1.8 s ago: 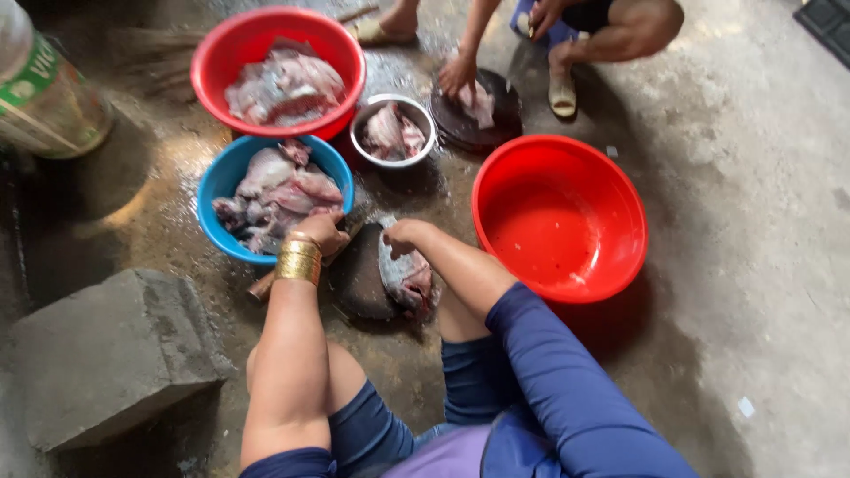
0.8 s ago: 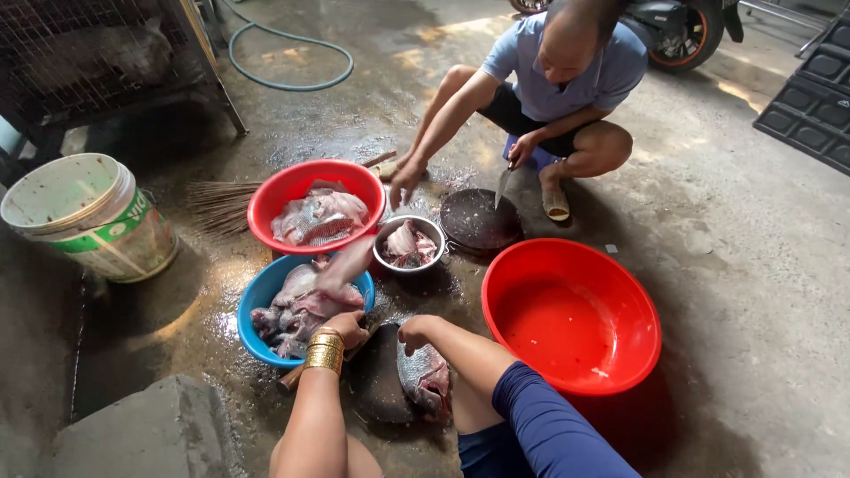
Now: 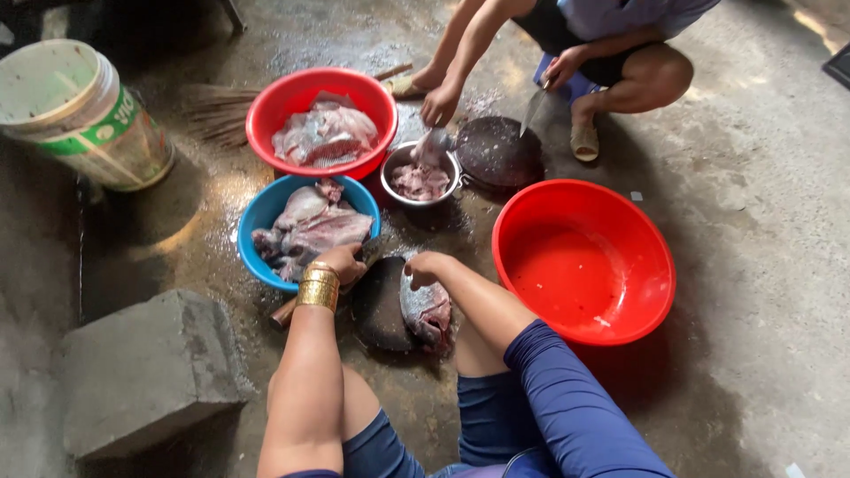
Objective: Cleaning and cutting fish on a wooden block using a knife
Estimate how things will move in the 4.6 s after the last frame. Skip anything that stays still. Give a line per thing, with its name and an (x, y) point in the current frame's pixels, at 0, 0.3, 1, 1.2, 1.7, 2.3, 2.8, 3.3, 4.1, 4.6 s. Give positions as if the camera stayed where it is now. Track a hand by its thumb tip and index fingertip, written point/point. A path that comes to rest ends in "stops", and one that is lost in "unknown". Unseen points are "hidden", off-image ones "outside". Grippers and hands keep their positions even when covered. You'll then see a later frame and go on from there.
large knife with wooden handle: (359, 262) (352, 259) (355, 256) (355, 259) (323, 259) (256, 321) (263, 323) (265, 323) (283, 321) (275, 329)
whole silver fish, split lengthwise: (426, 307) (426, 303) (424, 307) (422, 309) (423, 304) (422, 293) stops
left hand: (365, 267)/(363, 247) (359, 265)/(353, 243) (360, 266)/(354, 246) (356, 266)/(350, 245) (325, 269)/(328, 231) (257, 330)/(247, 296) (266, 337)/(256, 305) (265, 340)/(257, 308) (281, 340)/(276, 307) (274, 347)/(268, 315)
right hand: (411, 291)/(407, 276) (412, 289)/(407, 273) (405, 291)/(400, 275) (404, 293)/(400, 278) (416, 291)/(408, 265) (423, 295)/(438, 263) (406, 316)/(425, 268) (418, 308)/(434, 265) (425, 300)/(452, 264) (417, 301)/(444, 266)

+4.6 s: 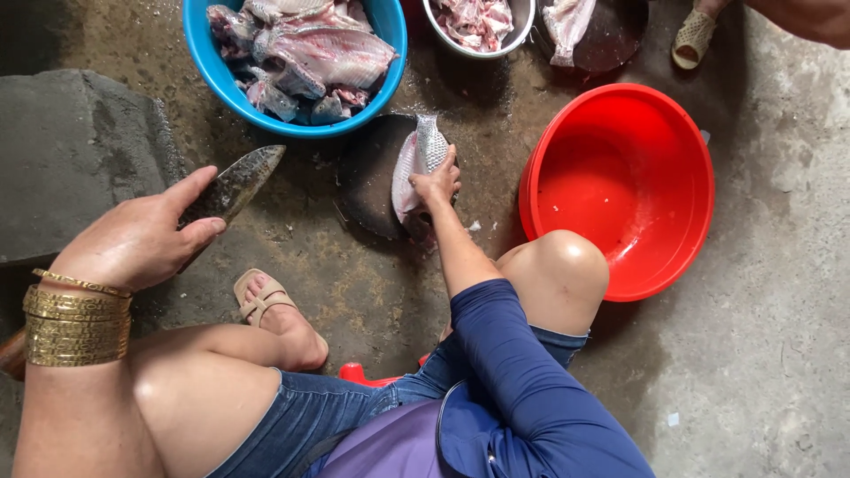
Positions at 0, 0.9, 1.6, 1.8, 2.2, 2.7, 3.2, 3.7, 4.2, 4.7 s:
large knife with wooden handle: (223, 195) (263, 219) (387, 200) (393, 195) (394, 196) (409, 204) (411, 200) (399, 179) (398, 176) (406, 195)
left hand: (219, 226)/(214, 169) (255, 240)/(260, 190) (381, 210)/(387, 190) (382, 205)/(393, 189) (384, 207)/(393, 188) (404, 204)/(406, 202) (402, 203)/(408, 206) (389, 180)/(397, 182) (388, 178)/(396, 189) (393, 201)/(400, 214)
right hand: (411, 177)/(455, 145) (408, 172)/(444, 135) (427, 179)/(448, 146) (430, 177)/(451, 148) (429, 176)/(451, 148) (434, 175)/(453, 148) stops

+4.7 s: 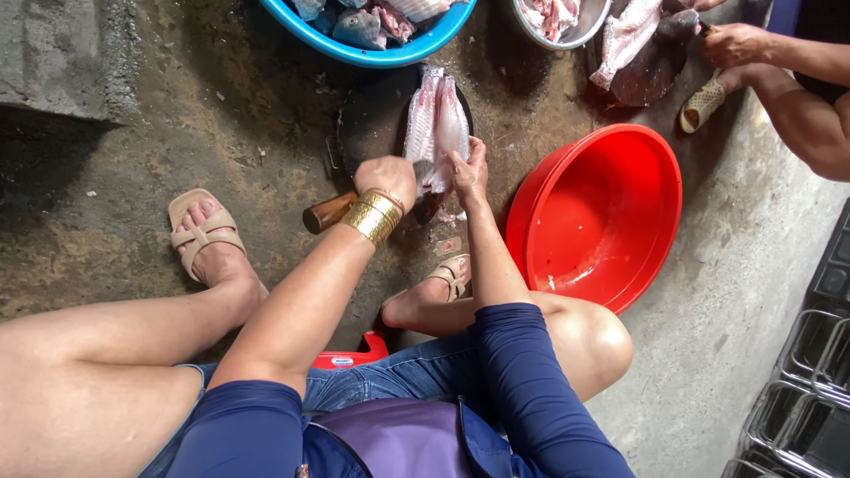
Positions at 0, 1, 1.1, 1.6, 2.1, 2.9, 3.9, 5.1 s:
large knife with wooden handle: (414, 173) (418, 148) (417, 159) (408, 167) (419, 145) (420, 172) (399, 172) (405, 181)
left hand: (400, 174)/(399, 190) (409, 150)/(407, 167) (403, 164)/(402, 179) (407, 163)/(406, 180) (410, 153)/(410, 163) (407, 178)/(408, 190) (412, 163)/(409, 175) (390, 173)/(391, 185)
right hand: (446, 152)/(465, 137) (449, 151)/(466, 141) (448, 151)/(465, 141) (450, 151)/(466, 143) (451, 152)/(467, 146) (454, 154)/(468, 150) (454, 154)/(467, 149) (434, 171)/(464, 147)

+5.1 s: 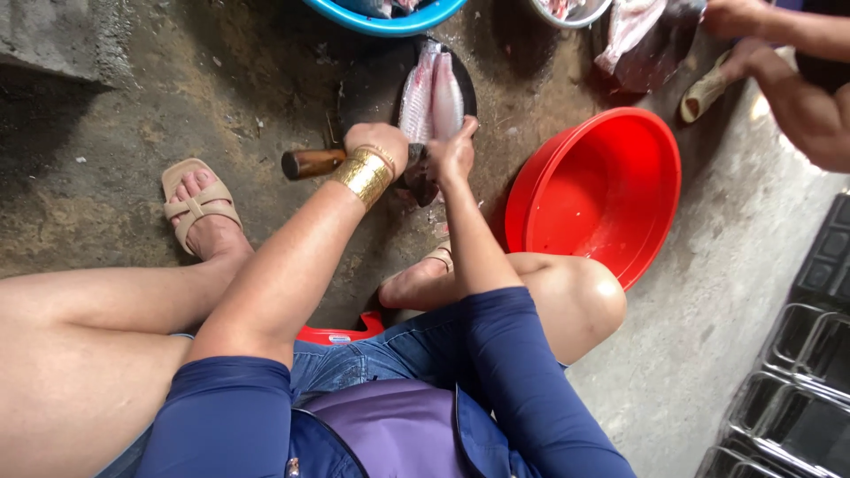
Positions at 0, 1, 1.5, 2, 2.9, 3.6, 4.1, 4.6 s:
large knife with wooden handle: (404, 155) (382, 150) (390, 148) (372, 160) (385, 156) (393, 153) (393, 156) (373, 182)
whole silver fish, split lengthwise: (432, 112) (418, 105) (412, 98) (412, 101) (398, 101) (399, 100) (402, 100) (419, 114)
left hand: (389, 146)/(389, 159) (368, 150)/(372, 155) (378, 168)/(379, 136) (352, 181)/(364, 147) (358, 190)/(374, 149) (368, 186)/(381, 143) (371, 191)/(384, 147) (356, 213)/(365, 151)
right hand: (433, 148)/(464, 123) (415, 129)/(431, 116) (408, 115)/(417, 109) (413, 115)/(411, 110) (395, 128)/(401, 111) (396, 127)/(403, 110) (400, 126)/(403, 110) (428, 119)/(438, 102)

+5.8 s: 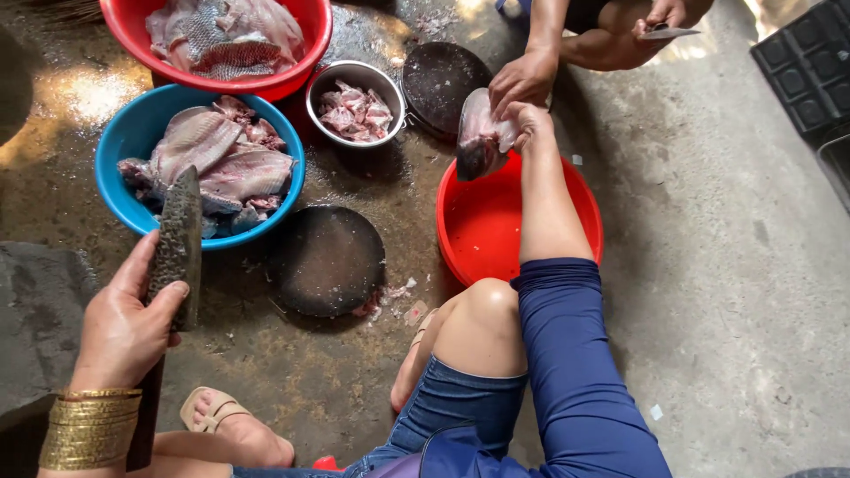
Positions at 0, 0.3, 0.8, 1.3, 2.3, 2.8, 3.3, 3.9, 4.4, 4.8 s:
large knife with wooden handle: (174, 272) (169, 278) (217, 244) (291, 239) (329, 244) (297, 248) (291, 230) (301, 227) stops
whole silver fish, split lengthwise: (483, 133) (491, 102) (476, 92) stops
left hand: (178, 285)/(159, 229) (175, 295)/(155, 243) (221, 256)/(199, 205) (304, 203)/(287, 179) (333, 261)/(301, 203) (312, 246)/(271, 209) (307, 234)/(265, 195) (318, 229)/(275, 188) stops
right hand: (504, 115)/(506, 108) (510, 98)/(547, 67) (380, 126)/(444, 79) (377, 265)/(391, 202) (416, 336)/(404, 277) (408, 336)/(391, 287) (379, 330)/(363, 285) (386, 325)/(370, 285) stops

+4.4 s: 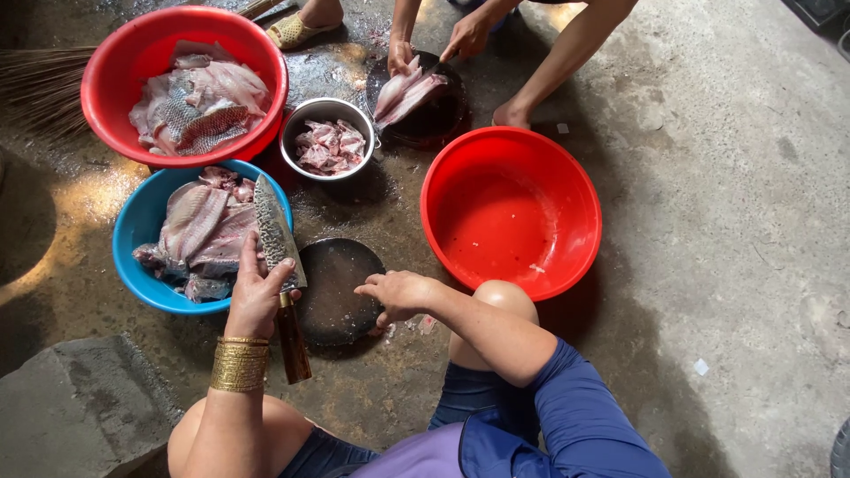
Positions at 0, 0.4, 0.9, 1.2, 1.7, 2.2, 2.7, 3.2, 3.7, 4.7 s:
right hand: (381, 325)/(361, 292) (382, 327)/(362, 294) (383, 326)/(361, 295) (384, 326)/(363, 295) (385, 327)/(363, 299) (387, 327)/(364, 302) (388, 328)/(365, 303) (388, 330)/(368, 305) stops

